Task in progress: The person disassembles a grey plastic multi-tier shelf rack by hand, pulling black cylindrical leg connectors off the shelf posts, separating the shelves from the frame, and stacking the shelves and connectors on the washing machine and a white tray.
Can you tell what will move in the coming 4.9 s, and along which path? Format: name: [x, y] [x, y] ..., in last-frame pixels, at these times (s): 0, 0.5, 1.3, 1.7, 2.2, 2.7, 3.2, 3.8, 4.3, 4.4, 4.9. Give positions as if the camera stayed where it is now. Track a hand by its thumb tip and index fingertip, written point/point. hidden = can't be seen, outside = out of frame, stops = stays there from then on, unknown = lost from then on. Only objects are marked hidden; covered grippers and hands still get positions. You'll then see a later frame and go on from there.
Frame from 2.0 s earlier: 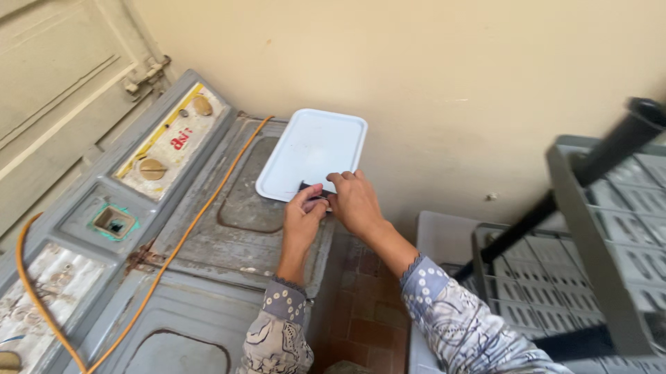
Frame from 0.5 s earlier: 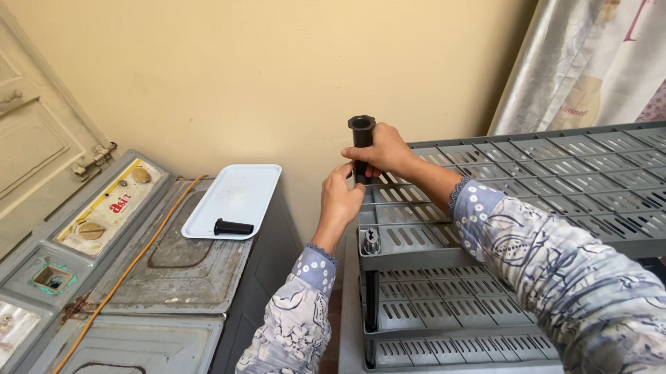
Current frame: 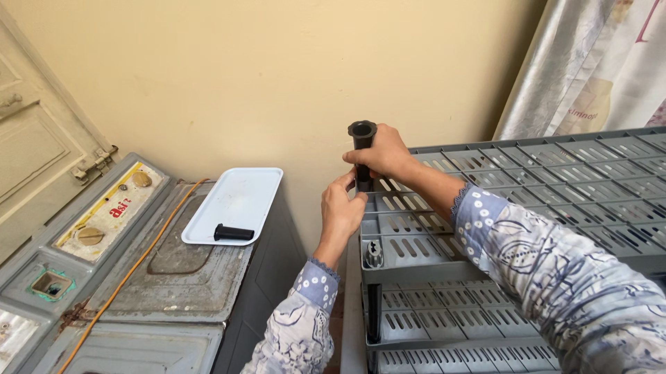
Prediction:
black cylindrical leg connector: [362, 156] [365, 136] [218, 191] [234, 204] [233, 219] [203, 221] stops
left hand: [361, 194]/[356, 168] [361, 192]/[354, 166] [271, 230]/[261, 218] [229, 240]/[216, 228] [239, 240]/[210, 225] [201, 240]/[180, 228] [229, 227]/[223, 211] [327, 238]/[326, 194] [601, 317]/[635, 263] [656, 330]/outside outside
right hand: [347, 157]/[362, 157] [340, 139]/[358, 134] [208, 214]/[222, 187] [235, 221]/[242, 201] [236, 229]/[237, 215] [208, 228]/[213, 213] [232, 219]/[231, 216] [328, 223]/[328, 210] [617, 298]/[620, 278] outside outside

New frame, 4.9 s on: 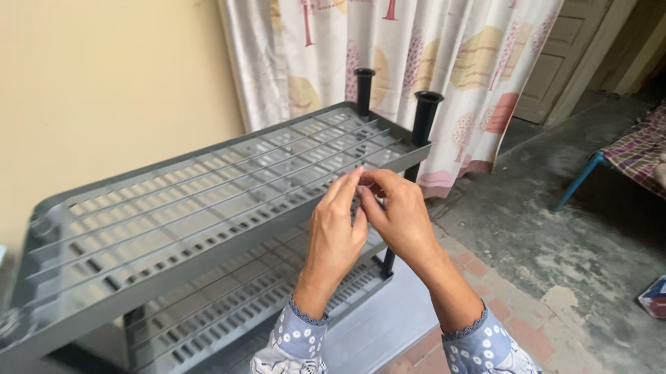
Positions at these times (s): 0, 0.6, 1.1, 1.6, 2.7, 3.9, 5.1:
black cylindrical leg connector: [424, 118] [425, 119] [418, 122] [408, 122] [422, 87] [270, 195] outside
left hand: [361, 204]/[359, 165] [419, 172]/[409, 153] [416, 168]/[401, 157] [414, 168]/[397, 165] [414, 168]/[394, 159] [286, 236]/[258, 213] outside
right hand: [362, 188]/[362, 175] [410, 132]/[428, 125] [401, 133]/[412, 132] [394, 133]/[400, 133] [406, 84]/[412, 90] [274, 239]/[269, 217] outside

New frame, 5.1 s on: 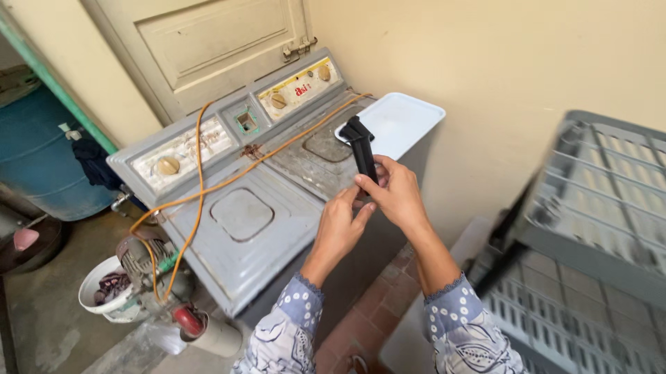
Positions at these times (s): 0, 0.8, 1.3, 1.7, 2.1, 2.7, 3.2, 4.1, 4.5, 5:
black cylindrical leg connector: [362, 153] [369, 125] [365, 129] [360, 121] stops
left hand: [374, 206]/[364, 186] [375, 151]/[369, 129] [368, 152]/[364, 135] [368, 143]/[363, 119] [393, 128]/[394, 85] [573, 220]/[614, 140] outside outside outside outside
right hand: [358, 178]/[373, 158] [369, 137]/[379, 130] [370, 138]/[374, 129] [371, 126]/[374, 120] [392, 99]/[398, 84] [586, 179]/[622, 141] outside outside outside outside

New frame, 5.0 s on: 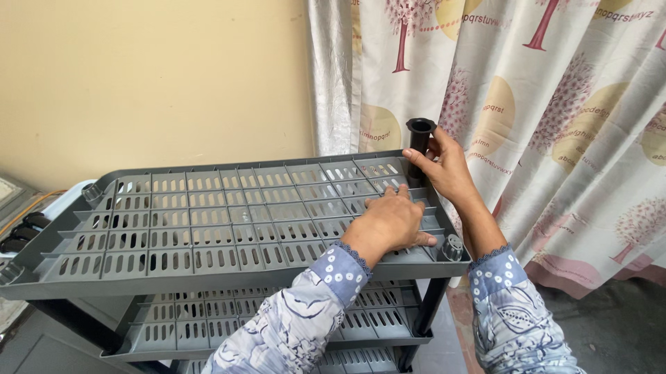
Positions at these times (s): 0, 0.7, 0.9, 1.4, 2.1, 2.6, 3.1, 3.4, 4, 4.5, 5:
black cylindrical leg connector: [418, 149] [411, 161] [414, 179] [199, 217] outside outside [26, 237] [45, 242] [48, 241] [49, 244] [60, 239]
left hand: [434, 245]/[418, 208] [430, 242]/[410, 214] [405, 241]/[383, 219] [200, 255]/[196, 217] outside outside outside [25, 260]/[24, 247] [32, 261]/[32, 251] stops
right hand: [405, 154]/[414, 131] [397, 173]/[404, 146] [400, 194]/[413, 165] [201, 239]/[217, 205] outside outside [23, 248]/[27, 228] [41, 252]/[48, 235] [47, 250]/[47, 236] [60, 243]/[41, 240] [66, 244]/[68, 232]

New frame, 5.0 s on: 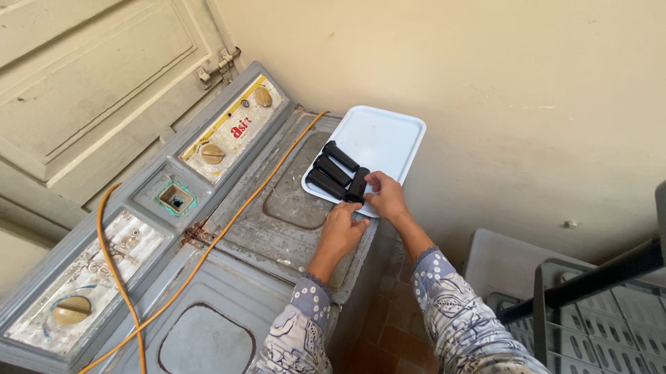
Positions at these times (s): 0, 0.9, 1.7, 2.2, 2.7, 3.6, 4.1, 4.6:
grey slotted plastic shelf: [661, 167] [661, 167] outside outside outside outside hidden hidden
left hand: [368, 221]/[360, 204] outside outside outside outside outside/[664, 359] outside unknown
right hand: [366, 195]/[368, 179] outside outside outside outside outside unknown

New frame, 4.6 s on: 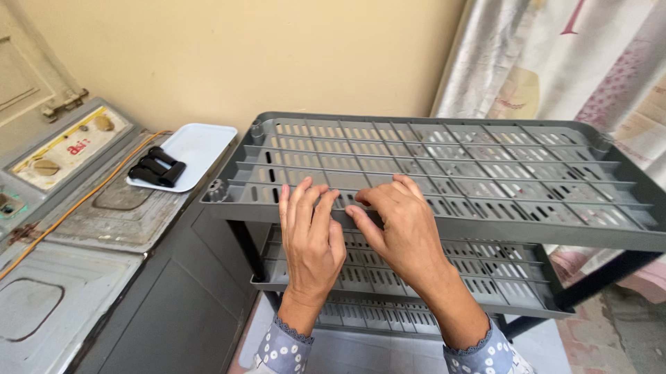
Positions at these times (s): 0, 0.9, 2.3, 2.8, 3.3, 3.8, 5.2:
grey slotted plastic shelf: [427, 171] [488, 173] [510, 167] [503, 170] [503, 170] [437, 169] [453, 173]
left hand: [326, 218]/[333, 192] [562, 291]/[569, 280] [630, 251]/[623, 239] outside/[642, 242] outside [615, 163]/[588, 163] [398, 221]/[407, 199]
right hand: [351, 210]/[360, 199] outside [647, 230]/outside outside/[641, 153] [590, 142]/[571, 142] [555, 184]/[554, 165] [598, 238]/[597, 212]

